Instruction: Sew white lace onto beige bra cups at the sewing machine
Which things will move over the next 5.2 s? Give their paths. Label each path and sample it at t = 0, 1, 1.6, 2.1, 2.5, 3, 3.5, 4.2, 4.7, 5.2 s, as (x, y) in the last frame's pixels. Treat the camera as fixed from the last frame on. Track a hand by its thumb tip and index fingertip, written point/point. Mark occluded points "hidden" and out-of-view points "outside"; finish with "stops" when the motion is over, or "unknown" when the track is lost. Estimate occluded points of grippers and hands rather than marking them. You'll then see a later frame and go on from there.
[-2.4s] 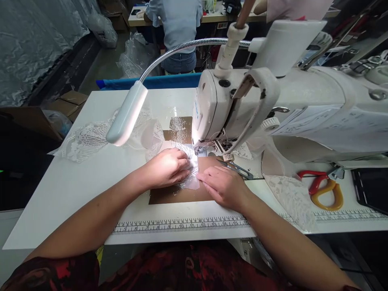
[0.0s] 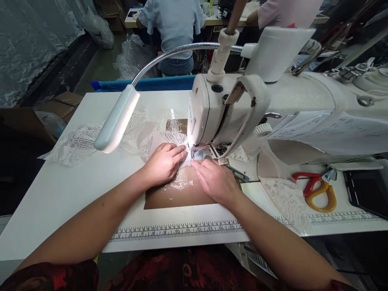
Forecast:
beige bra cup with white lace: (173, 152) (187, 198) (175, 203) (177, 205) (178, 207) (178, 213) (180, 209) (184, 210) (179, 203) (179, 189)
small black thread snips: (239, 175) hidden (204, 177) (196, 178) (194, 180) (191, 178) (200, 183) (203, 183) (205, 178) (203, 174)
left hand: (179, 162)/(188, 153) (186, 201)/(193, 183) (186, 180)/(184, 178) (187, 182)/(188, 180) (186, 186)/(188, 185) (192, 191)/(184, 194) (174, 190)/(177, 183) (175, 195)/(178, 185) (181, 178)/(178, 173) (189, 166)/(191, 162)
right hand: (200, 171)/(191, 163) (235, 171)/(229, 168) (204, 175)/(201, 178) (193, 182)/(190, 178) (193, 184)/(190, 180) (190, 182)/(188, 180) (192, 188)/(194, 188) (193, 188)/(194, 188) (196, 185)/(198, 186) (202, 177)/(194, 175)

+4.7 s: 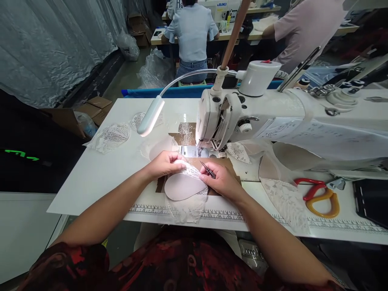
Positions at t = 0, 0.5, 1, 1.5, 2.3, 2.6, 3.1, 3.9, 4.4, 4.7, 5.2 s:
beige bra cup with white lace: (185, 188) (186, 179) (188, 181) (185, 177) (181, 175) (182, 171) (183, 169) (185, 164) (185, 162) (186, 159) (187, 172)
left hand: (188, 167)/(186, 165) (195, 161)/(198, 158) (193, 164)/(198, 160) (193, 165)/(199, 156) (193, 168)/(199, 160) (192, 165)/(197, 157) (192, 164)/(199, 161) (191, 164)/(198, 161) (191, 161)/(198, 158) (190, 159)/(198, 154) (192, 178)/(191, 166)
right hand: (200, 175)/(202, 176) (206, 170)/(200, 168) (205, 171)/(198, 166) (205, 169)/(198, 160) (208, 172)/(199, 164) (208, 172)/(198, 161) (209, 171)/(198, 161) (209, 170)/(199, 162) (210, 171)/(200, 162) (209, 170)/(199, 160) (205, 166)/(199, 159)

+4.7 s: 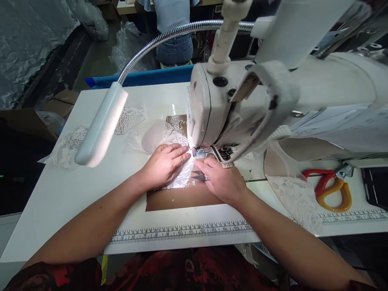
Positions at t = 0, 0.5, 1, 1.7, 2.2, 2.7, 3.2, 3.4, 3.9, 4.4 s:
beige bra cup with white lace: (179, 164) (181, 182) (182, 210) (190, 201) (190, 203) (190, 208) (190, 210) (190, 209) (190, 211) (186, 212)
small black thread snips: (200, 175) (209, 171) (208, 191) (213, 176) (202, 182) (195, 185) (195, 186) (194, 185) (190, 184) (205, 179)
left hand: (183, 165)/(192, 157) (188, 189)/(186, 173) (174, 193)/(173, 176) (180, 177)/(177, 181) (178, 184)/(179, 185) (180, 182)/(184, 185) (181, 182)/(183, 188) (180, 183)/(183, 188) (181, 183)/(180, 192) (187, 192)/(189, 186)
right hand: (208, 174)/(195, 163) (203, 171)/(194, 163) (198, 197)/(188, 174) (203, 180)/(194, 163) (202, 187)/(194, 168) (192, 187)/(184, 172) (192, 186)/(184, 171) (192, 187)/(184, 171) (194, 187)/(181, 175) (194, 182)/(194, 161)

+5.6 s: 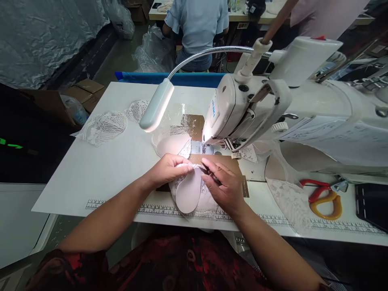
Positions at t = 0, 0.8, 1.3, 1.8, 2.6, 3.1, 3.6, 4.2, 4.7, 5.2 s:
beige bra cup with white lace: (192, 192) (194, 191) (195, 193) (195, 198) (194, 199) (194, 197) (194, 199) (194, 196) (188, 202) (189, 195)
small black thread snips: (210, 174) (207, 172) (210, 173) (206, 174) (205, 176) (209, 176) (208, 175) (231, 186) (192, 195) (211, 176)
left hand: (195, 167)/(194, 172) (194, 167)/(196, 169) (196, 168)/(192, 174) (199, 173)/(194, 178) (200, 174)/(195, 179) (199, 173)/(195, 179) (201, 174)/(195, 180) (195, 176)/(188, 180) (187, 172)/(177, 167) (188, 167)/(181, 166)
right hand: (203, 174)/(201, 158) (203, 173)/(199, 158) (202, 173)/(197, 163) (202, 172)/(198, 172) (202, 174)/(198, 173) (202, 174)/(198, 172) (204, 174)/(201, 174) (215, 183)/(210, 186) (193, 193)/(191, 193) (205, 178)/(200, 171)

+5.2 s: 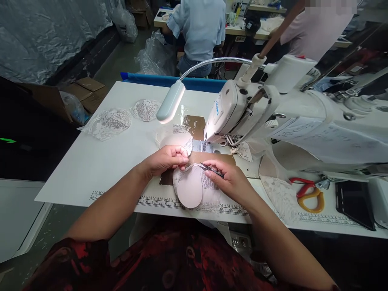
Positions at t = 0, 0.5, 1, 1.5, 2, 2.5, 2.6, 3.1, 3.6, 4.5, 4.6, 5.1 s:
beige bra cup with white lace: (192, 187) (188, 188) (187, 188) (184, 186) (189, 186) (194, 187) (194, 186) (194, 184) (194, 185) (225, 196) (228, 199) (221, 190)
beige bra cup with white lace: (176, 142) (176, 142) (176, 142) (176, 142) (176, 142) (176, 142) (176, 142) (176, 142) (176, 142) (173, 167) (175, 170) (179, 173)
small black thread snips: (212, 170) (205, 166) (201, 165) (196, 163) (204, 167) (207, 165) (207, 166) (209, 161) (204, 167) (220, 176) (224, 170) (207, 160)
left hand: (192, 160)/(185, 160) (192, 163)/(186, 162) (192, 163)/(187, 162) (190, 156)/(185, 155) (180, 175)/(170, 175) (195, 169)/(196, 165) (198, 170)/(196, 167) (201, 167)/(196, 170) (201, 168)/(194, 173) (184, 151)/(178, 151) (187, 152)/(179, 155) (183, 155)/(182, 155)
right hand: (207, 171)/(201, 165) (200, 168)/(198, 169) (200, 165)/(198, 169) (192, 165)/(190, 167) (199, 171)/(197, 170) (198, 167)/(197, 169) (199, 167)/(196, 168) (208, 162)/(200, 156) (199, 168)/(196, 167) (221, 180)/(218, 183) (217, 172)/(213, 172) (198, 165)/(195, 166)

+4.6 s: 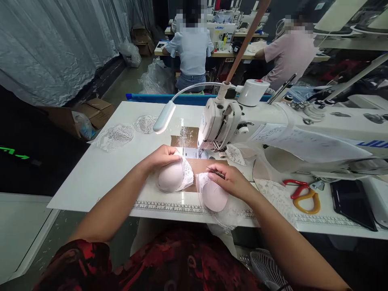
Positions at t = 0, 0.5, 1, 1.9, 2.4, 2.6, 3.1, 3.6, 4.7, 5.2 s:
beige bra cup with white lace: (215, 195) (207, 186) (207, 186) (207, 186) (207, 186) (207, 186) (207, 186) (207, 186) (208, 200) (164, 190)
beige bra cup with white lace: (173, 175) (176, 178) (178, 185) (180, 186) (173, 183) (177, 187) (177, 185) (178, 187) (176, 189) (159, 189)
small black thread snips: (216, 173) (200, 165) (201, 166) (194, 163) (196, 165) (198, 166) (199, 162) (195, 167) (224, 182) (186, 166)
left hand: (182, 159)/(175, 162) (179, 161)/(178, 161) (192, 171)/(189, 172) (193, 172)/(193, 175) (181, 167)/(177, 170) (187, 170)/(182, 170) (189, 168)/(187, 170) (191, 169)/(188, 171) (175, 145)/(183, 159) (160, 174)/(155, 173)
right hand: (209, 176)/(206, 176) (192, 169)/(190, 171) (194, 170)/(190, 166) (193, 168)/(191, 164) (191, 169)/(190, 175) (190, 169)/(193, 174) (200, 162)/(195, 160) (192, 169)/(189, 167) (215, 185)/(219, 186) (182, 167)/(183, 174)

